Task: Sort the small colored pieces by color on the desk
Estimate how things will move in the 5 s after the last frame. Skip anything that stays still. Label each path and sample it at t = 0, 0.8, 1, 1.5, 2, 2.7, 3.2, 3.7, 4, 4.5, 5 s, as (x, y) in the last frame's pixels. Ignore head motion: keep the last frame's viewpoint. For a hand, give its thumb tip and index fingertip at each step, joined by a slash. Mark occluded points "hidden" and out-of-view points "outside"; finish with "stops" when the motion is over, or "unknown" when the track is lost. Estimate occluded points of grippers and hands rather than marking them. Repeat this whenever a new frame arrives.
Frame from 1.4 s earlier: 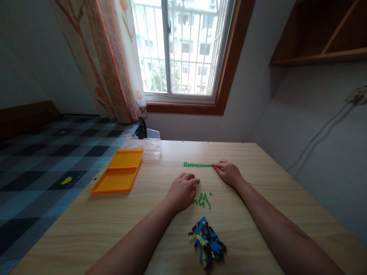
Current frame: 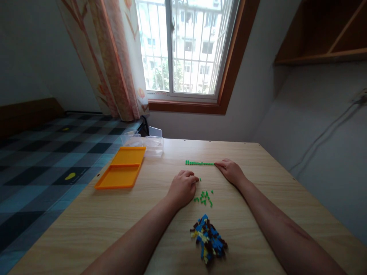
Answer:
small green piece: (200, 180) (200, 180) (200, 180) (200, 180) (217, 170) (216, 164) stops
small green piece: (212, 192) (212, 192) (212, 192) (212, 192) (212, 192) (212, 192) (212, 192) (212, 192) (207, 182) stops
small green piece: hidden hidden hidden hidden hidden hidden hidden hidden hidden (202, 190) (198, 182)
left hand: (194, 183)/(200, 181) (194, 183)/(200, 181) (194, 184)/(200, 181) (194, 184)/(202, 183) (191, 181)/(197, 182) (192, 182)/(198, 183) (193, 184)/(200, 184) (194, 189)/(206, 191) (195, 190)/(206, 192) (200, 190)/(203, 192) (196, 182)/(199, 183)
right hand: (217, 165)/(214, 165) (217, 165)/(214, 165) (217, 165)/(214, 164) (208, 179)/(202, 179) (218, 171)/(216, 173) (218, 165)/(215, 165) (217, 167)/(214, 167) (214, 193)/(212, 191) (209, 183)/(207, 184) (208, 191)/(209, 190) (209, 176)/(210, 179)

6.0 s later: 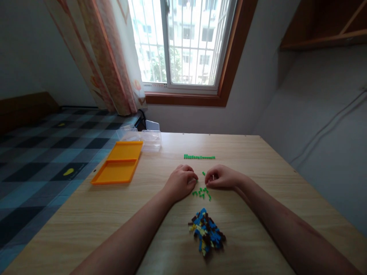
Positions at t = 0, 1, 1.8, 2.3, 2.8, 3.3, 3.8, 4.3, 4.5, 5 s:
small green piece: hidden (204, 190) (207, 180) stops
small green piece: hidden hidden hidden hidden hidden hidden hidden (198, 186) (198, 185) (197, 175)
left hand: (194, 181)/(198, 181) (188, 175)/(195, 176) (189, 177)/(198, 177) (189, 177)/(198, 176) (189, 176)/(195, 179) (193, 186)/(203, 190) (191, 185)/(199, 187) (199, 190)/(196, 187) (199, 190)/(196, 188) (196, 181)/(191, 180)
right hand: (208, 186)/(207, 186) (206, 192)/(205, 191) (207, 176)/(206, 176) (203, 177)/(201, 178) (201, 178)/(199, 179) (203, 179)/(202, 179) (211, 186)/(212, 185) (210, 185)/(216, 188) (210, 184)/(212, 188) (209, 183)/(210, 186)

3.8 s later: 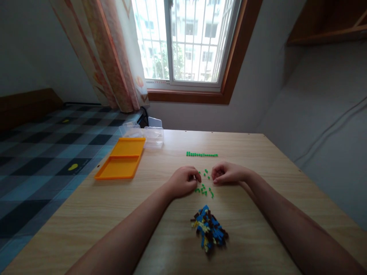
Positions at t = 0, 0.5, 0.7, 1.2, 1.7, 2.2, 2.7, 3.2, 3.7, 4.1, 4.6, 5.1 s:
small green piece: hidden (200, 183) (201, 183) (199, 173) stops
left hand: (193, 182)/(201, 184) (201, 187)/(198, 184) (201, 187)/(198, 185) (199, 179)/(193, 178) (193, 186)/(191, 181) (194, 174)/(190, 175) (194, 176)/(192, 176) (195, 181)/(191, 180) (198, 187)/(193, 183) (197, 176)/(190, 177) (188, 168)/(188, 168) (191, 171)/(194, 173)
right hand: (214, 184)/(215, 182) (212, 182)/(218, 185) (213, 181)/(214, 185) (211, 180)/(213, 183) (214, 184)/(215, 185) (209, 194)/(206, 192) (211, 183)/(210, 184) (214, 184)/(213, 183) (215, 185)/(216, 184) (211, 188)/(220, 183) (211, 170)/(215, 172) (212, 171)/(205, 171)

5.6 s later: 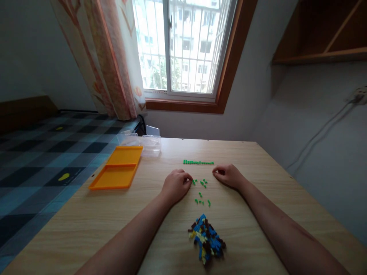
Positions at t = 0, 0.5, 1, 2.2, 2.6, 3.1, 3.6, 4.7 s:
small green piece: (213, 172) (217, 162) (217, 162) stops
right hand: (215, 173)/(214, 175) (221, 164)/(216, 162) (219, 164)/(217, 163) (218, 164)/(215, 164) (218, 164)/(215, 163) (218, 165)/(215, 163) (218, 165)/(214, 163) (212, 182)/(207, 182)

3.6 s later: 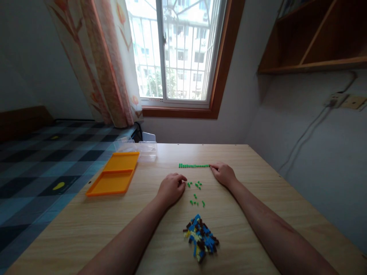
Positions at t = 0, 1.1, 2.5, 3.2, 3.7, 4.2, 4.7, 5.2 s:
small green piece: hidden (202, 182) (213, 167) stops
small green piece: hidden (199, 182) (199, 182) (199, 182) (199, 182) (200, 180) (202, 178) (217, 164)
right hand: (212, 167)/(209, 166) (207, 184)/(202, 184) (216, 168)/(212, 168) (214, 167)/(211, 167) (205, 179)/(202, 179) (204, 181)/(200, 182) (204, 179)/(202, 180) (218, 165)/(216, 166)

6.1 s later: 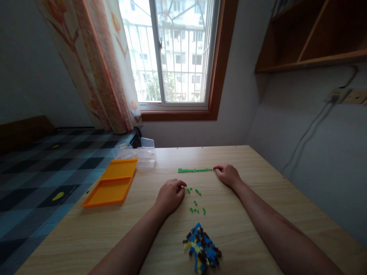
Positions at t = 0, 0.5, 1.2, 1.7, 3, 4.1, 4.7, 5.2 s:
left hand: (182, 189)/(186, 188) (182, 189)/(187, 188) (182, 189)/(189, 189) (185, 190)/(189, 190) (196, 190)/(196, 193) (198, 194)/(198, 195) (172, 177)/(174, 176) (174, 178)/(176, 177)
right hand: (217, 170)/(214, 169) (217, 170)/(214, 169) (222, 167)/(218, 166) (220, 178)/(215, 178) (199, 195)/(199, 193) (201, 193)/(198, 194) (223, 174)/(221, 176) (222, 175)/(219, 175)

